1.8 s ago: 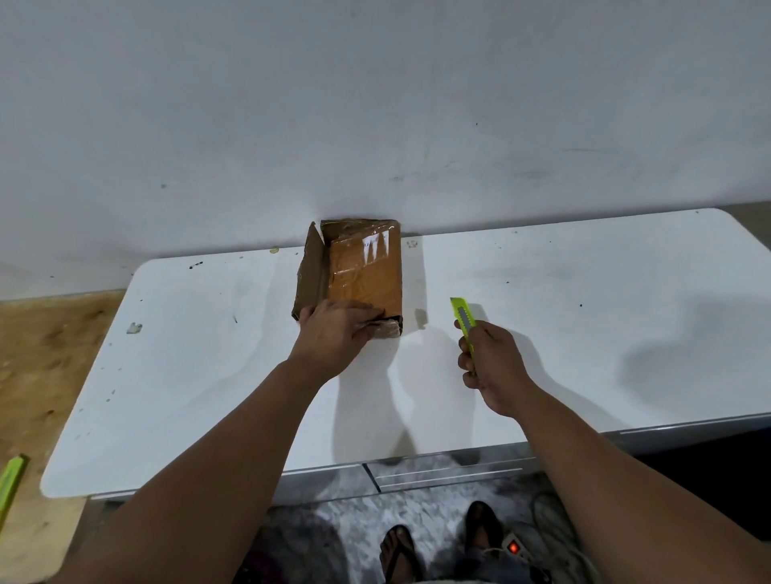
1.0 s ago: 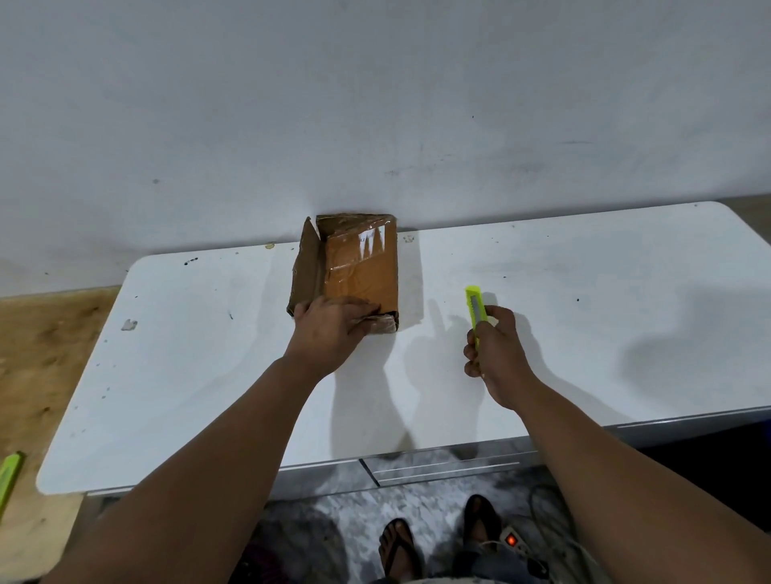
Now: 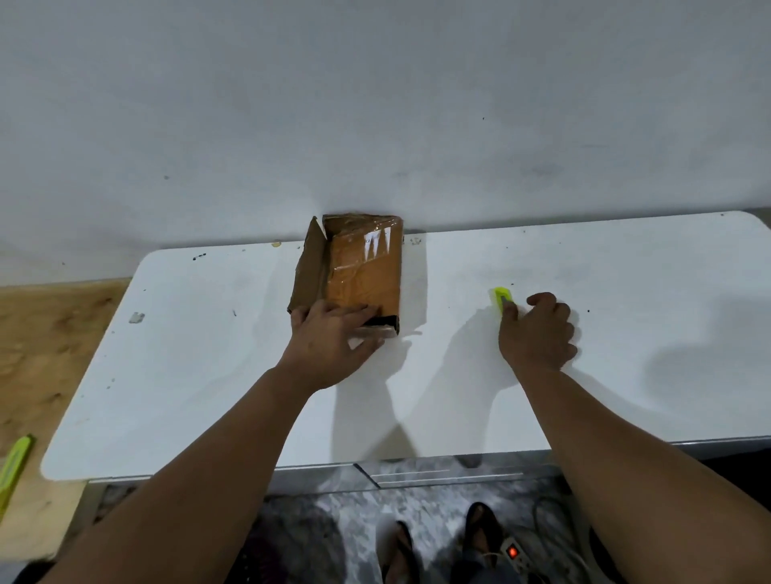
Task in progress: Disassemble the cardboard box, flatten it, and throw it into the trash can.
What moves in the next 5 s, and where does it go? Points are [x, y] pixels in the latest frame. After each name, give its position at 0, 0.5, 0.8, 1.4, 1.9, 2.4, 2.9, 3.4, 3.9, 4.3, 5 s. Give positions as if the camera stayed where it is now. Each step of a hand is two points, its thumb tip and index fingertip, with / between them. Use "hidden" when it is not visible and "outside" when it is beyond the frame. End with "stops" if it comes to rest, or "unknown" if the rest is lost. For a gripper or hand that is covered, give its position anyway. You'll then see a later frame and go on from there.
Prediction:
brown taped cardboard box: [354, 272] [357, 273] [360, 280] [374, 330] [379, 324] [382, 329] [378, 326] [377, 300] [389, 327] [392, 358] [389, 361]
left hand: [382, 334]/[379, 309] [310, 282]/[316, 240] [324, 300]/[309, 273] [382, 385]/[385, 355] [350, 326]/[356, 316] [336, 356]/[330, 305] [289, 299]/[280, 264] [308, 313]/[299, 288] [334, 356]/[325, 318] [367, 425]/[331, 333] [369, 420]/[313, 323]
right hand: [511, 301]/[531, 305] [389, 291]/[404, 281] [407, 286]/[405, 277] [428, 292]/[407, 286] [433, 283]/[428, 264] [422, 327]/[427, 308] [430, 290]/[423, 290] [422, 252]/[421, 268] [435, 254]/[434, 263] [447, 270]/[428, 276] [432, 323]/[435, 284]

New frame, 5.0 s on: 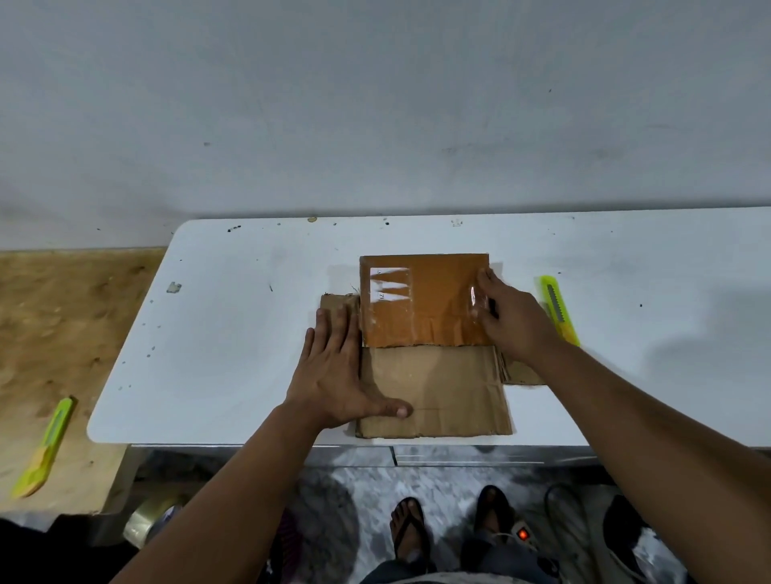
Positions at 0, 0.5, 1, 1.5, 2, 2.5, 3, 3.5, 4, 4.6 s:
brown taped cardboard box: [430, 346] [430, 342] [426, 332] [426, 329] [425, 318] [425, 316] [426, 315] [423, 314] stops
left hand: [411, 404]/[353, 303] [414, 402]/[377, 284] [388, 318]/[391, 297] [388, 320]/[389, 299] [384, 304]/[390, 301] [410, 330]/[393, 292] [415, 330]/[424, 297] [414, 331]/[422, 298] [413, 328]/[422, 296] [409, 329]/[392, 288]
right hand: [476, 309]/[480, 269] [470, 303]/[473, 270] [470, 300]/[473, 272] [453, 415]/[441, 363] [472, 358]/[470, 328] [474, 358]/[467, 337] [516, 352]/[518, 326] [490, 344]/[495, 308] [465, 336]/[460, 312] [459, 330]/[460, 319]

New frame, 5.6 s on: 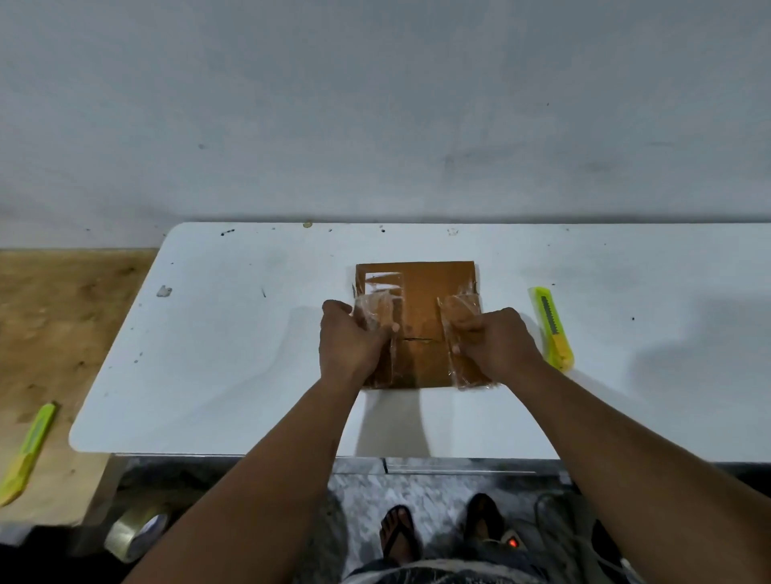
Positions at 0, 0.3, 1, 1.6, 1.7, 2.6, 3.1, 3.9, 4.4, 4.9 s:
brown taped cardboard box: [419, 325] [420, 324] [430, 310] [519, 245] [558, 244] outside outside outside outside outside
left hand: [396, 322]/[353, 312] [402, 327]/[351, 320] [411, 311]/[369, 300] [460, 242]/[457, 227] [508, 242]/[496, 219] outside outside [708, 566]/[698, 580] [701, 560]/[665, 535] [702, 577]/[675, 550]
right hand: [446, 341]/[451, 328] [450, 349]/[469, 321] [457, 340]/[484, 306] [543, 280]/[596, 249] [583, 281]/[640, 249] outside outside outside outside outside

